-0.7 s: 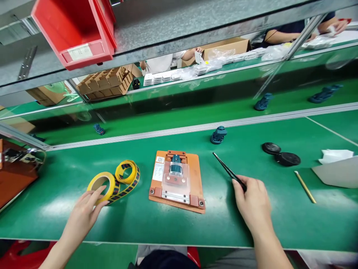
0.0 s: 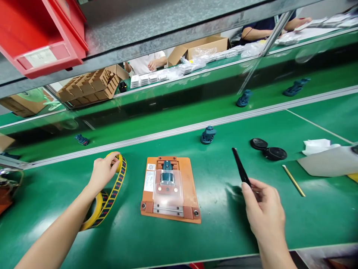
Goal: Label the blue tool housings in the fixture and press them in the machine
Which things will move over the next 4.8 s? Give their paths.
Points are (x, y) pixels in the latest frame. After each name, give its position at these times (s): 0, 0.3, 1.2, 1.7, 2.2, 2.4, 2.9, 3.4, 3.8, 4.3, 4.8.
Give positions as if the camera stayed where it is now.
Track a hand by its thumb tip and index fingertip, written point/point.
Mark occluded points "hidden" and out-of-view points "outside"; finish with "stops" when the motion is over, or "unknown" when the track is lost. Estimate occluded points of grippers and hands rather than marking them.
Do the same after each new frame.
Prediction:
black tweezers: (242, 170) (262, 177) (140, 164) (156, 161) (189, 158) (190, 156) (189, 158) (189, 158) (191, 155) (224, 175) (236, 188)
yellow label roll with loose strip: (95, 209) (95, 208) (78, 218) (83, 216) (91, 207) stops
clear hinged fixture lid: (168, 191) (168, 191) (168, 191) (168, 191) (168, 191) (168, 191) (168, 191) (168, 191) (168, 191) (172, 227) (171, 239)
left hand: (120, 160)/(121, 154) (129, 155)/(125, 156) (120, 184)/(118, 182) (125, 173)/(125, 172) (137, 185)/(135, 174) (161, 214)/(169, 202) (163, 213)/(171, 201) (171, 214)/(172, 191) (176, 218)/(172, 185) (158, 226)/(169, 235) (163, 239)/(177, 231)
right hand: (243, 184)/(247, 180) (256, 178)/(245, 171) (133, 169)/(140, 165) (144, 167)/(150, 165) (178, 163)/(183, 164) (177, 163)/(182, 163) (177, 164)/(181, 163) (177, 164)/(181, 164) (182, 159)/(186, 159) (228, 184)/(226, 174) (177, 186)/(167, 179)

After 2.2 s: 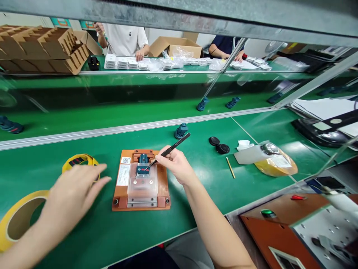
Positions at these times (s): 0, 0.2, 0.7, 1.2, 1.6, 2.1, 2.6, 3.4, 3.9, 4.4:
blue tool housing: (143, 166) (143, 166) (143, 166) (143, 166) (143, 166) (143, 166) (143, 166) (142, 166) (162, 174) (169, 182)
black tweezers: (168, 151) (169, 149) (168, 151) (167, 151) (169, 148) (190, 165) (198, 175) stops
clear hinged fixture lid: (143, 183) (143, 183) (143, 183) (143, 183) (143, 183) (147, 219) (143, 229) (143, 234) stops
left hand: (108, 181)/(107, 168) (135, 207)/(143, 194) (137, 206)/(146, 193) (144, 206)/(147, 183) (149, 209)/(148, 178) (131, 220)/(145, 229) (135, 231)/(149, 220) (132, 215)/(146, 210) (159, 165)/(156, 150) (171, 168)/(165, 157)
right hand: (156, 156)/(160, 157) (155, 155)/(159, 156) (155, 156)/(158, 156) (155, 157)/(158, 156) (160, 152)/(163, 152) (192, 172)/(191, 164) (151, 178)/(143, 172) (135, 180)/(147, 168) (165, 187)/(163, 176) (180, 177)/(168, 185)

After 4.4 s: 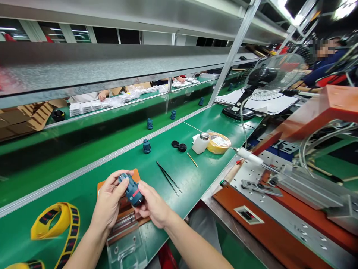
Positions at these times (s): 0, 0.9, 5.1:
blue tool housing: (131, 190) (126, 197) hidden
left hand: (128, 178)/(127, 172) (126, 177)/(123, 182) outside/(253, 268)
right hand: (137, 182)/(136, 194) (126, 214)/(125, 193) outside

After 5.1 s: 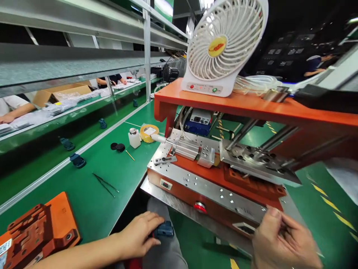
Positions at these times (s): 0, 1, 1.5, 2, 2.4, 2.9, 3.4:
blue tool housing: (164, 230) hidden hidden hidden (162, 231) (161, 219) (187, 221)
right hand: (269, 209)/(267, 206) (274, 212)/(267, 210) (280, 215)/(271, 213) (276, 214)/(267, 211) (273, 212)/(268, 210) (272, 215)/(267, 212) (270, 213)/(265, 213)

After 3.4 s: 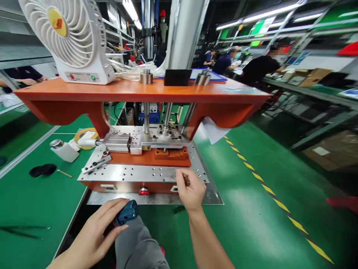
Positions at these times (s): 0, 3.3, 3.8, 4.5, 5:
left hand: (123, 223)/(128, 200) outside outside unknown

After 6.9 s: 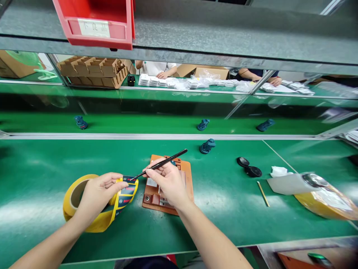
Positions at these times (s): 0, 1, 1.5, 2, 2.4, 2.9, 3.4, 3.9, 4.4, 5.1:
blue tool housing: (172, 171) (172, 171) (172, 171) (172, 171) (172, 171) (172, 171) (172, 171) (176, 172) (186, 174) (175, 179)
black tweezers: (160, 164) (198, 158) (197, 158) (205, 156) (214, 180) (223, 193) stops
yellow label roll with loose strip: (86, 200) (97, 193) stops
clear hinged fixture lid: (167, 194) (167, 194) (167, 194) (167, 194) (172, 195) (170, 233) stops
left hand: (127, 181)/(123, 179) (171, 206)/(178, 193) (173, 205)/(178, 189) (178, 209)/(180, 182) (171, 200)/(177, 184) (166, 234)/(181, 228) (165, 230)/(181, 227) (180, 159)/(179, 153) (193, 162)/(192, 155) (184, 163)/(181, 168)
right hand: (147, 169)/(150, 167) (188, 161)/(189, 163) (187, 162)/(188, 163) (195, 160)/(196, 160) (220, 187)/(216, 182) (181, 186)/(173, 178) (178, 175)/(171, 169) (175, 186)/(183, 170) (196, 174)/(191, 179) (183, 181)/(178, 184)

